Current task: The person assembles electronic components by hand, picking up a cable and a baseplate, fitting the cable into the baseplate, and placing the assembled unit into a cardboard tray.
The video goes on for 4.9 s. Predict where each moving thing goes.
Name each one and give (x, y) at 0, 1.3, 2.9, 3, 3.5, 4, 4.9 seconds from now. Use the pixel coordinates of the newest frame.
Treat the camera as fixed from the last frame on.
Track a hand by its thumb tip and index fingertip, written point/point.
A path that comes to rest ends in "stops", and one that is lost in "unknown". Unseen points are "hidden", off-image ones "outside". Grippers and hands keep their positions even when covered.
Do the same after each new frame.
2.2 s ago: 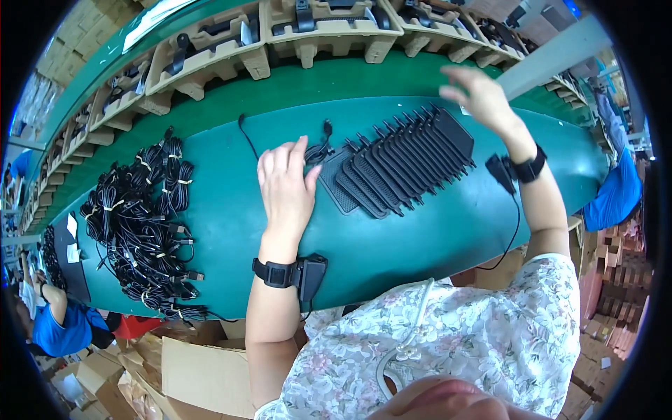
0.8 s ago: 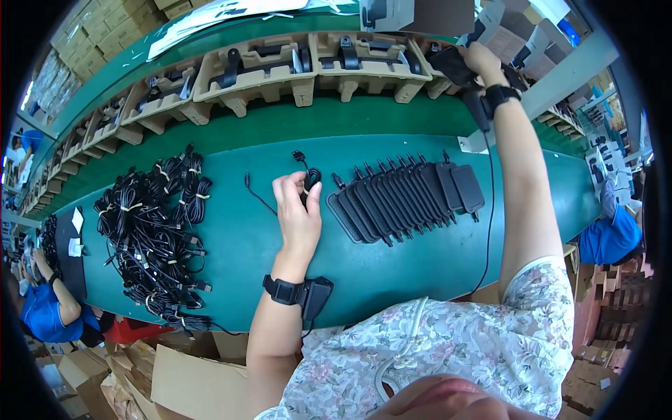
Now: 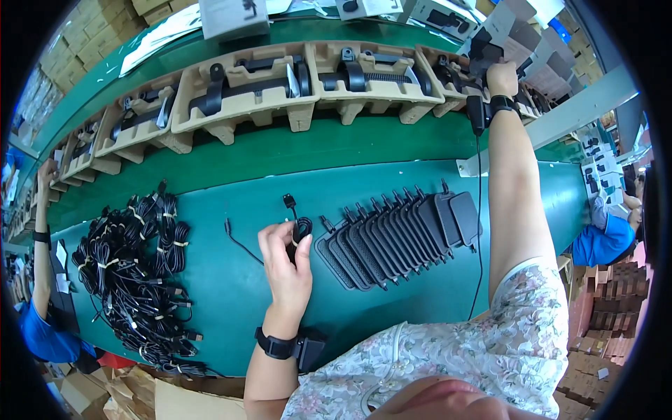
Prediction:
black baseplate: (484, 56) (508, 91) hidden hidden hidden hidden hidden
coiled black cable: (300, 231) (317, 246) (465, 42) (464, 43) hidden hidden hidden
black baseplate: (464, 217) (464, 217) (464, 217) (464, 217) (464, 217) (464, 217) (443, 110)
left hand: (308, 240)/(291, 225) (334, 251)/(297, 218) (297, 236)/(295, 213) (296, 236)/(294, 214) (294, 236)/(291, 220) (292, 237)/(289, 219) (284, 228)/(283, 216)
right hand: (497, 64)/(500, 66) (339, 253)/(331, 221) (473, 40)/(473, 39) (472, 40)/(472, 41) (454, 47)/(457, 47) (459, 60)/(458, 51) (459, 89)/(468, 82)

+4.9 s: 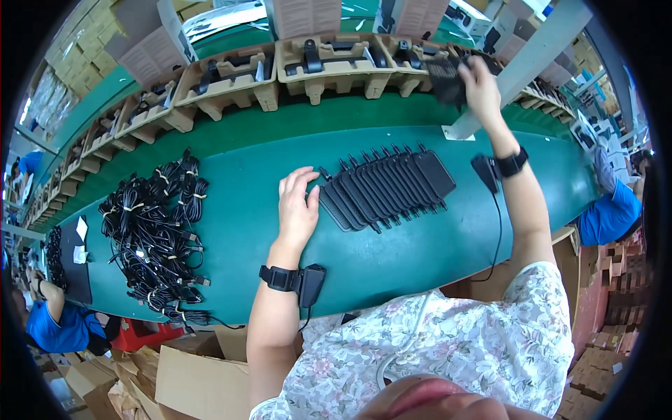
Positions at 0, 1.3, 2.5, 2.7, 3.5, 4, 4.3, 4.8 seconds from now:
coiled black cable: hidden (211, 174) (370, 174) (450, 57) hidden hidden hidden hidden
black baseplate: (435, 174) (435, 174) (435, 174) (435, 174) (435, 174) (435, 174) (435, 174) (453, 195)
left hand: (316, 189)/(316, 176) (339, 185)/(339, 178) (349, 180)/(360, 171) (324, 173)/(331, 163) (301, 177)/(300, 167) (343, 193)/(339, 174) (337, 192)/(332, 174) (333, 192)/(331, 174)
right hand: (460, 68)/(466, 63) (215, 161)/(198, 168) (385, 178)/(371, 152) (454, 63)/(459, 54) (438, 54)/(438, 49) (452, 58)/(458, 48) (448, 173)/(439, 135) (475, 199)/(459, 170)

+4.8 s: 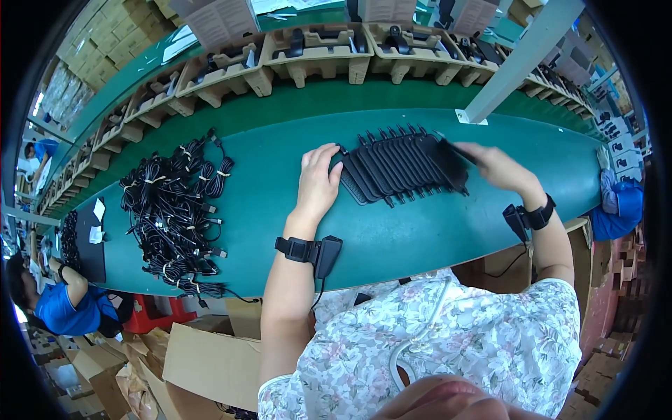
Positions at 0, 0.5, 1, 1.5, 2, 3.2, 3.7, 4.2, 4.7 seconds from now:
black baseplate: (452, 165) (442, 25) (420, 35) hidden hidden hidden hidden hidden hidden
coiled black cable: hidden hidden hidden hidden hidden hidden hidden (201, 150) (246, 109)
left hand: (340, 166)/(337, 149) (335, 171)/(335, 155) (328, 169)/(328, 153) (357, 167)/(354, 155) (355, 170)/(355, 154) (354, 167)/(354, 153) (356, 154)/(356, 140) (373, 154)/(373, 141) (340, 154)/(341, 138)
right hand: (475, 172)/(459, 145) (451, 7)/outside (429, 26)/(426, 25) (439, 20)/(437, 18) (446, 15)/(448, 13) (434, 8)/outside (197, 76)/(147, 82) (207, 148)/(188, 143) (254, 117)/(245, 102)

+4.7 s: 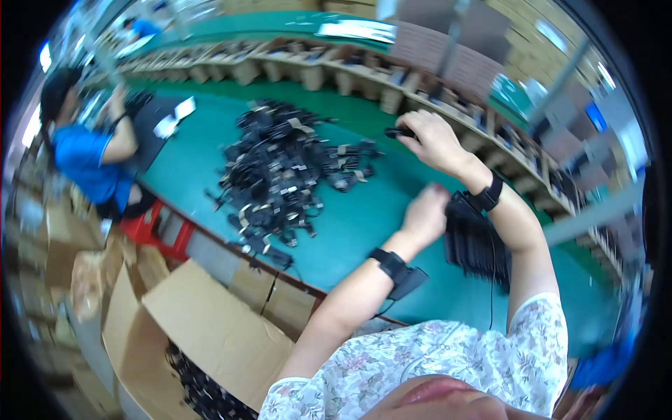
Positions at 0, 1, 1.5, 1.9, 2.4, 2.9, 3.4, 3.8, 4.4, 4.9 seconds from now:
black baseplate: (508, 271) (508, 271) (508, 271) (508, 271) (508, 271) (508, 271) (515, 236) (549, 159) hidden hidden
black baseplate: hidden hidden (507, 241) (507, 241) (507, 241) (507, 241) (516, 252) (516, 236) stops
coiled black cable: (352, 177) (352, 177) (352, 177) (352, 177) (352, 177) (352, 177) (352, 177) (352, 177) (352, 177) (369, 181)
left hand: (438, 208)/(446, 197) (466, 225)/(470, 227) (442, 203)/(443, 196) (434, 209)/(436, 201) (438, 214)/(441, 205) (436, 205)/(439, 197) (434, 205)/(436, 198) (432, 210)/(436, 202) (440, 212)/(444, 203) (448, 208)/(447, 198)
right hand: (403, 142)/(403, 127) (498, 219)/(500, 204) (556, 165)/(557, 164) (548, 162)/(551, 162) (556, 177)/(563, 172) (542, 183)/(549, 173) (518, 234)/(527, 225) (559, 153)/(567, 154) (492, 143)/(491, 136) (374, 183)/(371, 172)

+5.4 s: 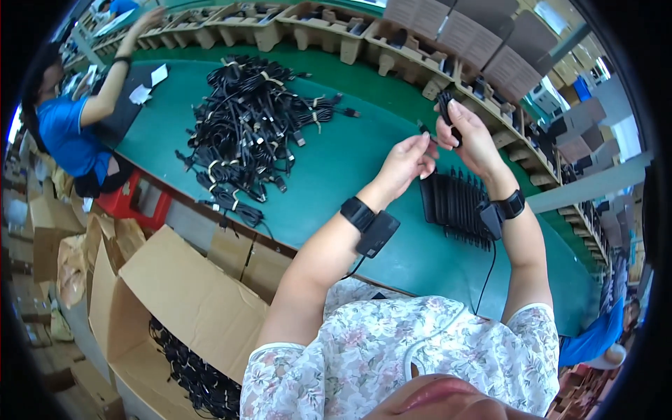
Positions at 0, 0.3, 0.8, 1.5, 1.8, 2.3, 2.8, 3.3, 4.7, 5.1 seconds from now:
black baseplate: (502, 202) (502, 202) (502, 202) (502, 202) (502, 202) (502, 202) (497, 204) (468, 149) hidden hidden
coiled black cable: (448, 113) (447, 152) (434, 193) (540, 131) hidden hidden hidden hidden hidden hidden
left hand: (431, 143)/(433, 143) (428, 144)/(419, 126) (441, 173)/(446, 180) (411, 152)/(408, 144) (409, 157)/(406, 149) (410, 157)/(408, 149) (415, 153)/(414, 150) (446, 170)/(449, 175) (414, 157)/(411, 156) (419, 159)/(417, 144)
right hand: (453, 101)/(439, 111) (453, 151)/(445, 151) (438, 186)/(439, 157) (546, 122)/(550, 122) (527, 119)/(530, 122) (530, 135)/(534, 133) (494, 171)/(502, 171) (478, 171)/(479, 159) (453, 95)/(443, 85) (327, 146)/(319, 119)

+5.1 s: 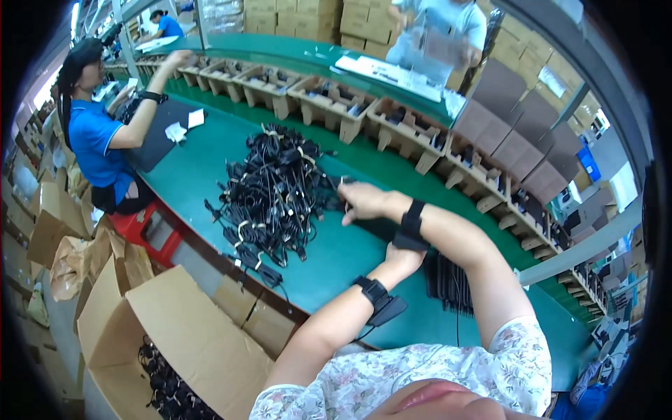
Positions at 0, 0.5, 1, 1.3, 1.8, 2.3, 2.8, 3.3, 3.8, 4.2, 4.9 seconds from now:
coiled black cable: (336, 189) (403, 188) (453, 200) (461, 215) (451, 234) (437, 243) (433, 246) (446, 247) hidden hidden hidden
coiled black cable: (333, 201) (363, 193) stops
left hand: (428, 241)/(427, 227) (424, 230)/(422, 223) (448, 245)/(445, 236) (432, 221)/(420, 202) (448, 247)/(446, 228) (429, 236)/(432, 222) (427, 241)/(430, 251) (430, 250)/(434, 254) (418, 238)/(421, 235) (409, 241)/(412, 237) (401, 237)/(402, 233)
right hand: (347, 222)/(342, 197) (398, 196)/(400, 180) (461, 192)/(454, 198) (462, 220)/(459, 221) (450, 242)/(452, 234) (437, 251)/(442, 239) (436, 262)/(452, 241) (455, 252)/(459, 238) (528, 193)/(530, 197) (516, 197)/(518, 192) (513, 188)/(512, 186)

